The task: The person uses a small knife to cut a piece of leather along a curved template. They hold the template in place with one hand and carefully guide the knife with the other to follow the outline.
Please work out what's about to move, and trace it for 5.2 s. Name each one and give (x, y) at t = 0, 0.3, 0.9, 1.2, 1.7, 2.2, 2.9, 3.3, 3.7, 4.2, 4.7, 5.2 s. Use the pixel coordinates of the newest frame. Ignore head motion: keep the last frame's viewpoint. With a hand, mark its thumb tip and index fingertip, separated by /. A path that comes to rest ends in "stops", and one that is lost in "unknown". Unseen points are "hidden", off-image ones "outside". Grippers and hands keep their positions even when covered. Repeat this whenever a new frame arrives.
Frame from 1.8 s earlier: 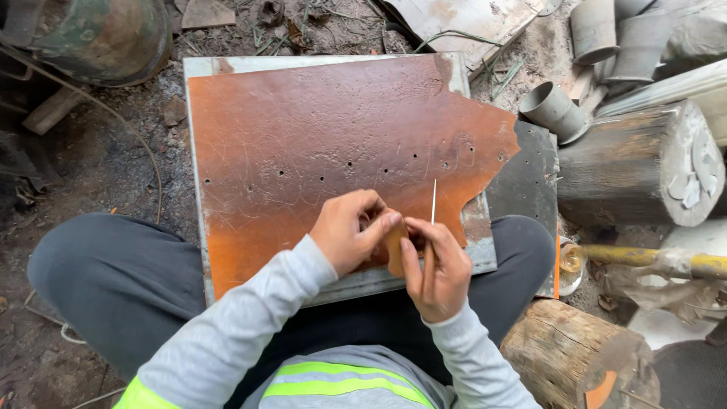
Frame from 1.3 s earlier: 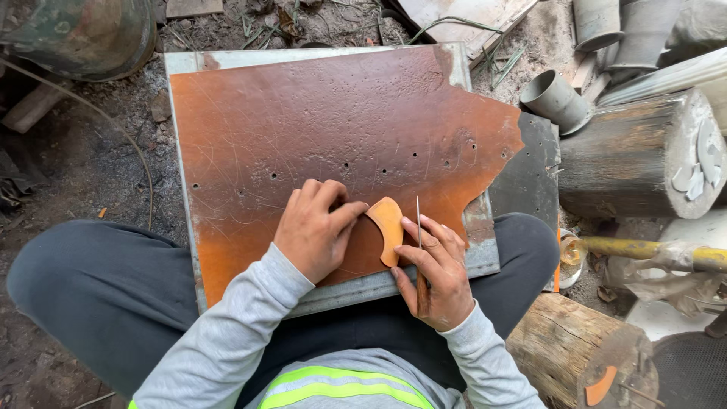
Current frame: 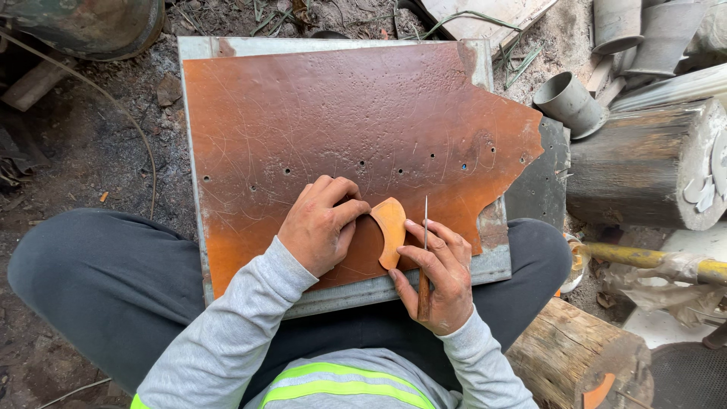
small curved orange template: (392, 229) (392, 229) (391, 228) (392, 228) (392, 228) (392, 228) (391, 208) stops
thin wooden-handled knife: (425, 261) (424, 259) (423, 258) (423, 258) (424, 256) (423, 258) (455, 195) (464, 189) (459, 197) (451, 215) (437, 297) (426, 331)
left hand: (351, 221)/(365, 208) (352, 221)/(364, 209) (352, 218)/(365, 207) (346, 218)/(363, 204) (350, 222)/(366, 207) (355, 226)/(368, 206) (395, 257)/(390, 232) (395, 255)/(392, 227) (393, 256)/(383, 235) (393, 254)/(394, 227) stops
right hand: (394, 270)/(401, 248) (394, 268)/(401, 247) (394, 268)/(400, 248) (394, 268)/(400, 247) (394, 267)/(401, 246) (395, 267)/(399, 247) (431, 198)/(425, 190) (441, 195)/(435, 188) (432, 191)/(420, 192) (425, 203)/(416, 200) (422, 272)/(416, 264) (411, 306)/(406, 300)

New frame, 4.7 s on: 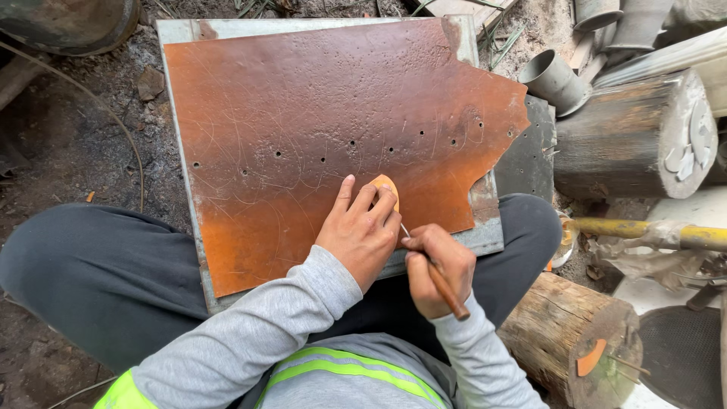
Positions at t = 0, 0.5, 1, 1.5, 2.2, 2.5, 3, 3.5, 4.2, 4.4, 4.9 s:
small curved orange template: (387, 189) (384, 187) (393, 203) (387, 182) (380, 187) (376, 191) (368, 193) (374, 189) (376, 191) (380, 200) (385, 219)
thin wooden-handled knife: (434, 273) (424, 307) (404, 306) (411, 302) (495, 220) (419, 134) (396, 140) (411, 137) (478, 127) (429, 154) (379, 177)
left hand: (384, 235)/(387, 210) (383, 236)/(386, 210) (380, 238)/(378, 224) (380, 232)/(380, 215) (402, 240)/(392, 204) (403, 243)/(392, 221) (400, 241)/(395, 219) (401, 238)/(392, 212) (411, 244)/(393, 211) (405, 238)/(401, 209) (422, 256)/(415, 238)
right hand: (417, 249)/(412, 242) (408, 283)/(403, 277) (389, 280)/(382, 269) (394, 274)/(387, 267) (466, 218)/(458, 210) (392, 162)/(393, 159) (371, 170)/(373, 166) (385, 167)/(390, 166) (452, 138)/(450, 133) (412, 163)/(413, 163) (367, 203)/(369, 194)

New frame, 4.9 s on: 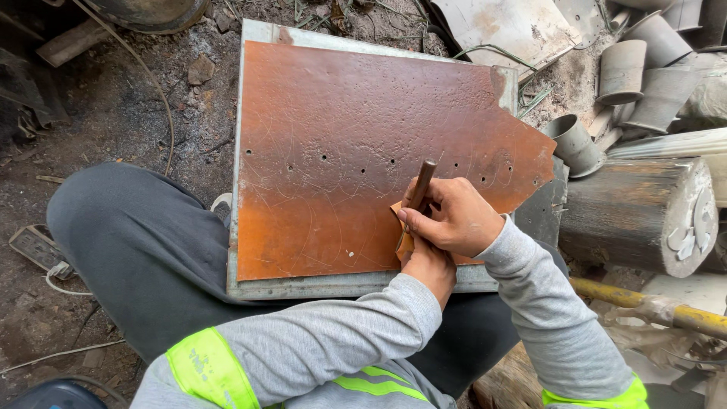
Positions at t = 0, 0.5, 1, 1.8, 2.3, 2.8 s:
small curved orange template: (406, 236) (408, 243) (405, 210) (443, 215) (472, 219) (472, 219)
thin wooden-handled knife: (417, 195) (396, 192) (523, 188) (485, 245) (530, 238) (480, 264)
left hand: (434, 278)/(429, 260) (428, 284)/(436, 270) (426, 249)/(421, 235) (431, 248)/(429, 245) (280, 166)/(261, 141) (244, 184)/(229, 161)
right hand: (403, 216)/(404, 209) (391, 209)/(400, 201) (495, 190)/(500, 181) (453, 258)/(457, 239) (504, 228)/(517, 213) (459, 256)/(467, 245)

